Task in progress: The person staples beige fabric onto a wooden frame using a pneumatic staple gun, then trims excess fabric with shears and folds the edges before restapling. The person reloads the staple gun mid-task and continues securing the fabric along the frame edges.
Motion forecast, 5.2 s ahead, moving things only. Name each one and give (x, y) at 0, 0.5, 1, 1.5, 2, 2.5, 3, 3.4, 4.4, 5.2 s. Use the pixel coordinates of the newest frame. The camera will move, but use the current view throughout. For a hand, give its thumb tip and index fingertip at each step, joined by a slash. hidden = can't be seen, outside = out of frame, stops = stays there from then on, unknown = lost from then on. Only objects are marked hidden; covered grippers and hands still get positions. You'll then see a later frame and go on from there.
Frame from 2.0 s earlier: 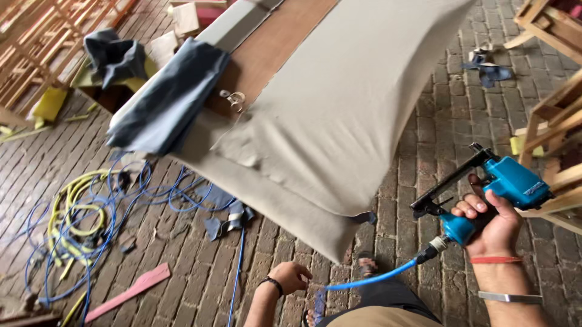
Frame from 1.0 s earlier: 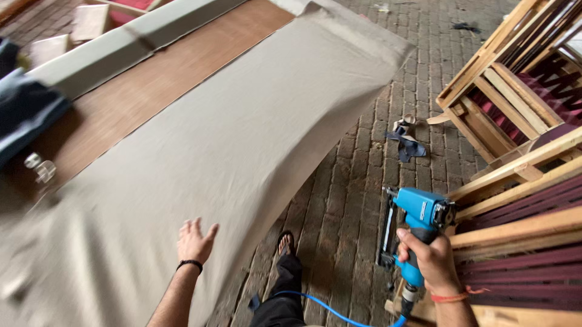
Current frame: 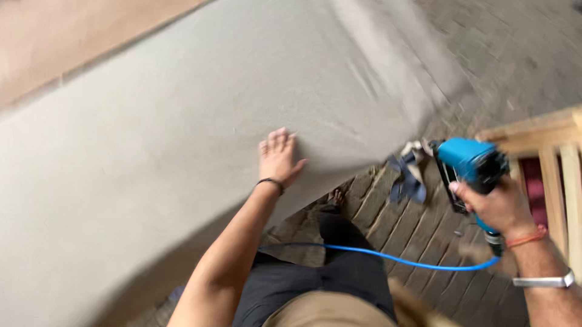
blue pneumatic staple gun: (471, 177) (394, 127) (391, 109) (383, 110) (388, 120) (400, 127) (403, 136) (407, 142) (413, 139) (387, 136)
large beige fabric sheet: (155, 145) (155, 145) (205, 168) (230, 177) (231, 178) (233, 178) (238, 179) (240, 179) (244, 178) (226, 159)
left hand: (304, 161)/(291, 134) (352, 163)/(341, 141) (377, 147)/(358, 126) (368, 151)/(355, 136) (365, 154)/(354, 138) (365, 155)/(354, 138) (365, 155)/(354, 138) (364, 155)/(355, 139) (366, 156)/(356, 138) (351, 167)/(350, 151)
right hand: (455, 187)/(464, 189) (409, 132)/(385, 117) (404, 115)/(399, 106) (400, 116)/(395, 106) (404, 122)/(390, 116) (416, 127)/(396, 123) (421, 132)/(398, 131) (426, 136)/(400, 135) (430, 150)/(419, 139) (381, 150)/(380, 150)

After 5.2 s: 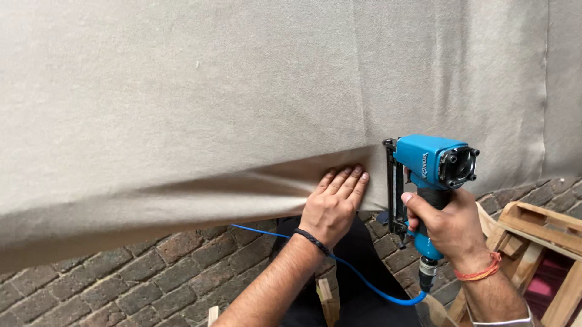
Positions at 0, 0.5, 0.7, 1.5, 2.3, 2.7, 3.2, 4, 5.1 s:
blue pneumatic staple gun: (427, 182) (404, 184) (393, 186) (347, 200) (318, 214) (315, 217) (208, 236) outside outside
large beige fabric sheet: (182, 104) (172, 99) (169, 101) (169, 106) (165, 104) (160, 102) (55, 47) stops
left hand: (353, 196)/(363, 172) (347, 203)/(361, 181) (333, 205)/(344, 185) (255, 209)/(269, 204) (256, 213)/(271, 206) (254, 217)/(269, 210) (170, 296)/(133, 232) outside outside
right hand: (407, 197)/(406, 194) (382, 202)/(380, 187) (370, 204)/(370, 189) (325, 214)/(329, 198) (293, 226)/(301, 211) (291, 230)/(298, 207) (190, 266)/(181, 228) outside outside

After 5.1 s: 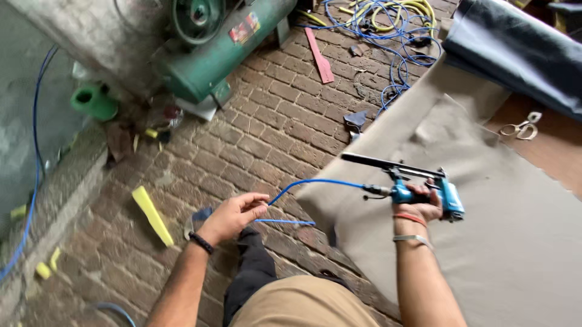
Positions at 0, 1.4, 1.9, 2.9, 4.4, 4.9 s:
left hand: (263, 211)/(268, 201) outside outside outside outside outside
right hand: (438, 185)/(435, 177) outside outside outside outside outside

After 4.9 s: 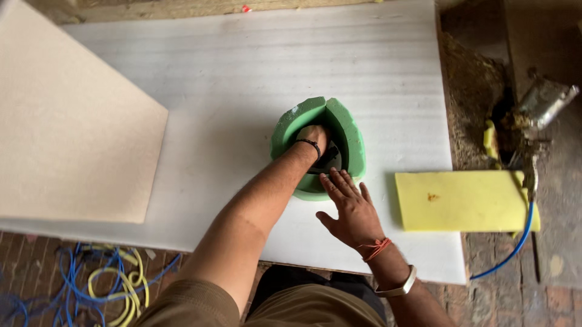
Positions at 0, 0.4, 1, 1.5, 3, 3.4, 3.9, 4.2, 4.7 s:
metal staple strip: hidden (305, 145) (221, 273) (228, 274) outside outside outside outside outside
left hand: (325, 137)/(324, 136) (310, 139)/(303, 123) (201, 259)/(200, 250) (205, 260)/(207, 250) outside outside outside outside outside
right hand: (318, 214)/(321, 172) (322, 212)/(320, 171) (302, 147)/(306, 148) (305, 137)/(305, 131) outside outside outside outside outside

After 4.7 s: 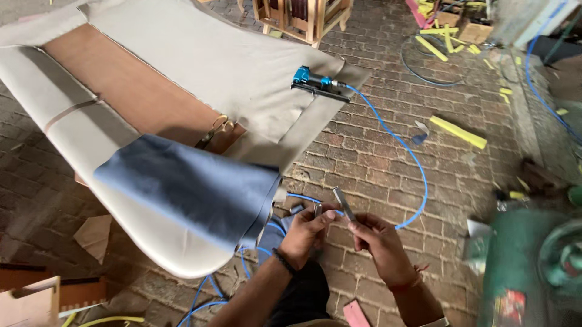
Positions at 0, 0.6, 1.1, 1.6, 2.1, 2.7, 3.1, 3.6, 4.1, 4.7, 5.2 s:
blue pneumatic staple gun: (314, 83) (314, 83) (308, 86) (327, 14) outside outside outside outside outside outside outside
large beige fabric sheet: (205, 50) (205, 50) (205, 50) (205, 50) (205, 50) (205, 50) (205, 50) (205, 50) (205, 50) (193, 60) (194, 58)
metal staple strip: (318, 214) (305, 91) (297, 92) (290, 94) (311, 14) outside outside hidden hidden hidden hidden
metal staple strip: (345, 205) (315, 94) (311, 100) (287, 91) (277, 88) (277, 88) (277, 88) (277, 88) hidden hidden hidden
left hand: (331, 213)/(336, 210) (311, 86)/(315, 88) (310, 94)/(312, 95) (287, 86)/(287, 89) (312, 11)/(310, 13) outside outside outside outside (203, 9)/(199, 9) (203, 13)/(199, 11)
right hand: (353, 224)/(345, 225) (354, 92)/(353, 96) (316, 92)/(316, 92) (331, 26)/(332, 26) outside outside outside outside outside outside outside

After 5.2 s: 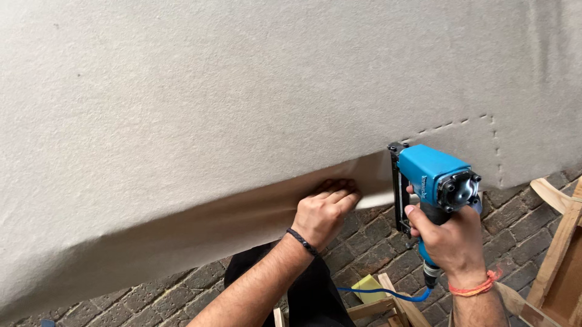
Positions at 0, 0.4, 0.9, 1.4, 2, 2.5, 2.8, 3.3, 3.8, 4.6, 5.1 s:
blue pneumatic staple gun: (431, 191) (398, 197) (382, 203) (347, 212) (296, 227) (268, 236) (269, 250) (258, 241) (257, 241) (245, 240) (215, 247)
large beige fabric sheet: (255, 104) (257, 111) (251, 109) (249, 111) (234, 115) (223, 119) (240, 112) (225, 118) (237, 111) (239, 107) (226, 112)
left hand: (343, 200)/(356, 193) (345, 205)/(357, 193) (245, 224)/(249, 218) (240, 231)/(243, 232) (243, 230)/(244, 234) (228, 243)/(235, 237) (163, 255)/(168, 250) (126, 261)/(128, 250) (128, 258)/(121, 266) (134, 251)/(129, 256) (137, 253)/(131, 257)
right hand: (409, 209)/(408, 193) (380, 217)/(380, 199) (359, 220)/(360, 199) (327, 228)/(328, 210) (275, 244)/(279, 227) (248, 253)/(254, 232) (247, 263)/(254, 239) (239, 254)/(246, 234) (238, 256)/(243, 234) (229, 256)/(232, 238) (199, 267)/(204, 248)

